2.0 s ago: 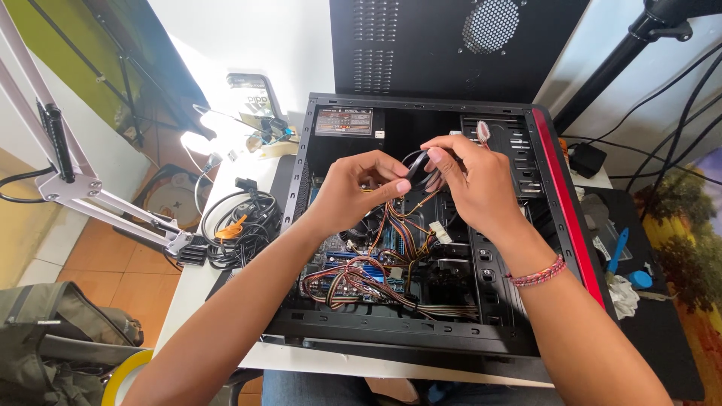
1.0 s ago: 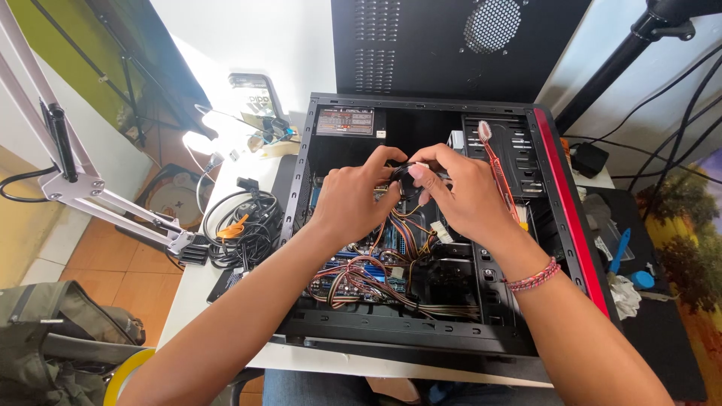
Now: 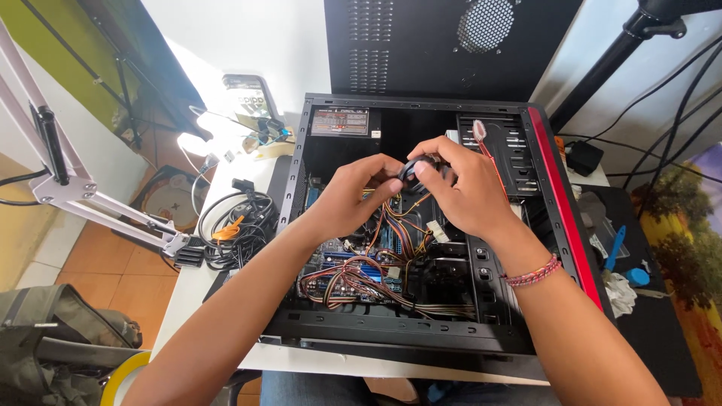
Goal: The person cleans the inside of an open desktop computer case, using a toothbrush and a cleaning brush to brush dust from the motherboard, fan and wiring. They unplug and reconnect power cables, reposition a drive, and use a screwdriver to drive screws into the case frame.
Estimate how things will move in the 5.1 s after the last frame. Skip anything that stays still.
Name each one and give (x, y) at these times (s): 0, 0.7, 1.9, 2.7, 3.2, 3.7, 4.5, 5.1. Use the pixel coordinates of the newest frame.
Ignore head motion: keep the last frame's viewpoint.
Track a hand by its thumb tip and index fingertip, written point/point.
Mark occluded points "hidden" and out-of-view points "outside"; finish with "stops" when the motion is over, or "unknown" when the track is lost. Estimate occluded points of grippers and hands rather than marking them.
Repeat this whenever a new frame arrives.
coiled black adapter cable with white plug: (413, 171) (400, 169) (402, 169) (399, 169) (397, 185) (319, 204) (236, 239) (230, 243)
left hand: (400, 184)/(405, 175) (394, 167)/(386, 172) (387, 164)/(391, 162) (384, 162)/(383, 154) (380, 177)/(382, 171) (275, 217)/(275, 201) (198, 245)/(195, 236) (203, 248)/(191, 243)
right hand: (418, 169)/(417, 160) (393, 190)/(392, 145) (403, 184)/(412, 149) (420, 186)/(413, 155) (405, 192)/(400, 173) (325, 219)/(327, 208) (225, 244)/(224, 224) (228, 246)/(218, 223)

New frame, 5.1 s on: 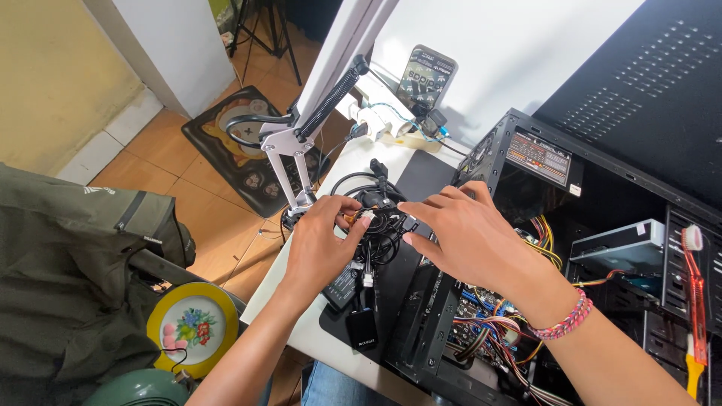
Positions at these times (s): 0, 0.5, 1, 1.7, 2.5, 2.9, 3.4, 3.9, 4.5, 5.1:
coiled black adapter cable with white plug: (375, 219) (389, 215) stops
multicolored power supply cable bundle: (541, 242) (541, 242) (541, 242) (541, 242) (529, 261) (528, 275) (522, 270) stops
left hand: (367, 221)/(355, 208) (379, 250)/(373, 238) (382, 322)/(382, 314) (576, 354)/(586, 343) (542, 344)/(541, 330) (539, 342)/(536, 325) (538, 336)/(539, 326) (535, 344)/(538, 316) (533, 342)/(536, 315) (533, 334)/(540, 317)
right hand: (411, 241)/(401, 207) (465, 257)/(463, 231) (578, 290)/(575, 271) (623, 307)/(615, 289) (598, 351)/(605, 337) (591, 348)/(602, 337) (580, 343)/(590, 335) (577, 345)/(580, 334) (582, 346)/(583, 335) (589, 348)/(595, 337)

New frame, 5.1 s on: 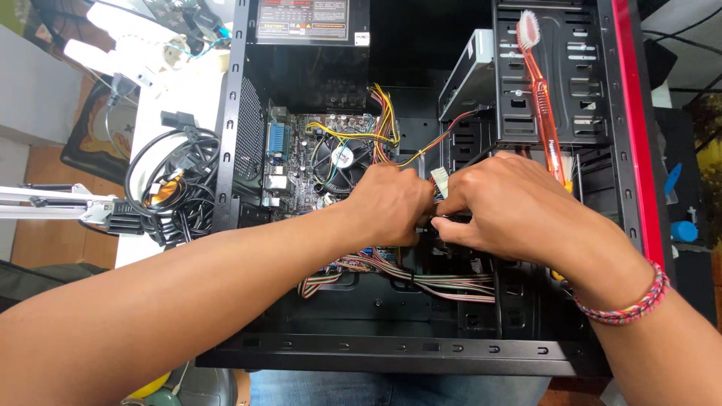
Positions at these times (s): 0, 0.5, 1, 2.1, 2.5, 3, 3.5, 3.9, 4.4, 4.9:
multicolored power supply cable bundle: (397, 161) (397, 158) (401, 202) (404, 192) (405, 198) (405, 198) (405, 198) (403, 198) stops
left hand: (413, 231)/(412, 209) (402, 227)/(400, 211) (411, 170)/(402, 166) (479, 127)/(468, 109) (475, 127)/(476, 102) (479, 124)/(478, 106) (476, 129)/(478, 104) (476, 128)/(488, 96) (474, 127)/(491, 90) (461, 136)/(471, 98)
right hand: (434, 232)/(445, 212) (437, 233)/(444, 214) (501, 116)/(496, 102) (480, 132)/(500, 77) (483, 136)/(498, 82) (483, 138)/(512, 89) stops

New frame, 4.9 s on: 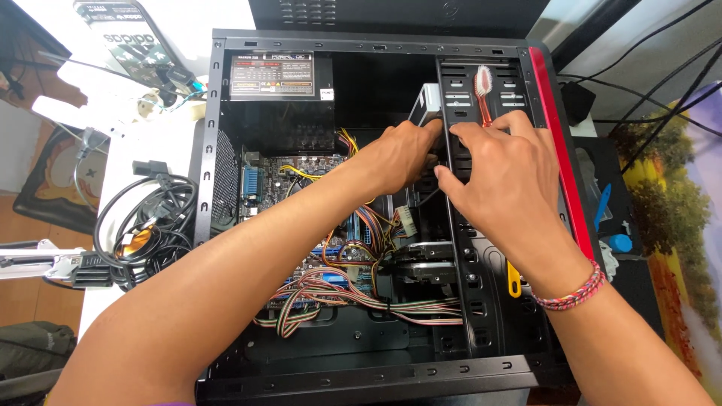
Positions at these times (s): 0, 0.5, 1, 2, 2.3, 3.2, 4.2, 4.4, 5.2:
multicolored power supply cable bundle: (372, 224) (369, 212) (352, 175) (335, 179) (309, 189) (308, 179) stops
red toothbrush: (485, 113) (485, 113) (485, 113) (485, 113) (485, 113) (485, 113) (486, 134) (480, 133) (476, 131)
yellow cleaning brush: (513, 277) (513, 277) (513, 277) (513, 277) (513, 277) (513, 277) (526, 275) (534, 271) (484, 139)
left hand: (423, 168)/(428, 134) (382, 168)/(400, 152) (366, 279)/(387, 235) (348, 269)/(311, 236) (274, 233)/(278, 230) (426, 298)/(407, 247) (481, 213)/(488, 173) (472, 207)/(480, 169) (497, 221)/(509, 193)
right hand: (440, 173)/(457, 131) (437, 174)/(453, 135) (413, 241)/(415, 217) (406, 258)/(422, 236) (407, 256)/(421, 233) (435, 175)/(470, 185) (516, 232)/(521, 214) (517, 230)/(536, 199) (534, 210)/(543, 200)

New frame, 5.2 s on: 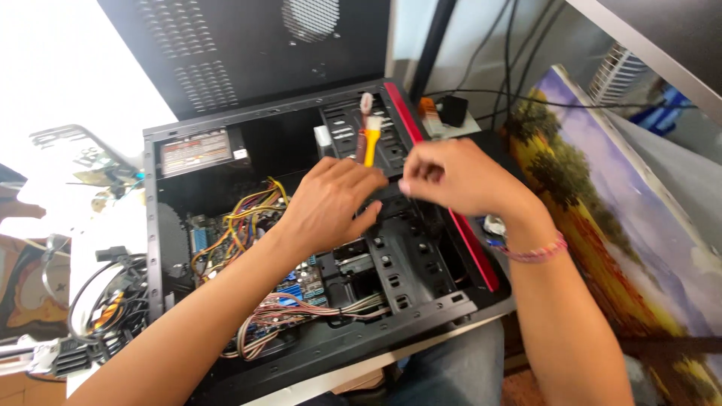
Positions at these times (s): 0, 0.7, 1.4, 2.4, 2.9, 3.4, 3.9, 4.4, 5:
gray and yellow cloth: hidden hidden (495, 162) (562, 202) (547, 241) (549, 249) stops
blue-handled screwdriver: hidden (507, 261) (512, 247) (540, 242) (555, 239) (578, 238) (562, 238) (567, 233) (540, 201)
left hand: (378, 208)/(379, 184) (498, 208)/(498, 200) (466, 226)/(469, 210) (553, 192)/(552, 168) (461, 225)/(460, 224) (446, 226)/(443, 228) (507, 199)/(507, 198) (503, 201)/(510, 198) (421, 222)/(419, 211)
right hand: (403, 191)/(411, 182) (521, 219)/(521, 214) (498, 258)/(509, 249) (519, 229)/(525, 209) (525, 269)/(541, 223) (539, 263)/(540, 219) (523, 258)/(530, 228) (533, 245)/(541, 221) (517, 198)/(495, 202)

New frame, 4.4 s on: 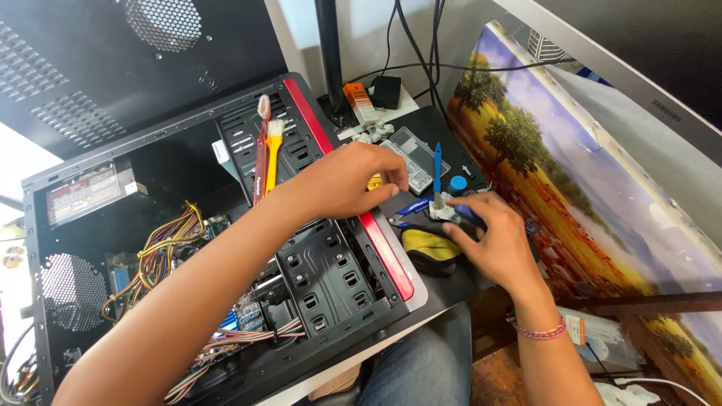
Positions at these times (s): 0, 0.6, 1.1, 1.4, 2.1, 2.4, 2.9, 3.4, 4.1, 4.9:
blue-handled screwdriver: (466, 213) (392, 197) (280, 247) (267, 248) (266, 253) (263, 257) (254, 261) (251, 260) (238, 260) (241, 266)
left hand: (391, 191)/(399, 186) (298, 233)/(299, 221) (276, 296)/(259, 281) (276, 306)/(252, 277) (272, 305)/(258, 273) (279, 299)/(265, 276) (272, 295)/(267, 274) stops
right hand: (447, 227)/(452, 201) (391, 190)/(377, 196) (287, 253)/(296, 246) (286, 256)/(290, 242) (286, 263)/(290, 246) (284, 266)/(285, 248) (278, 273)/(271, 248) (287, 270)/(281, 237) (280, 256)/(272, 228) (288, 257)/(285, 221)

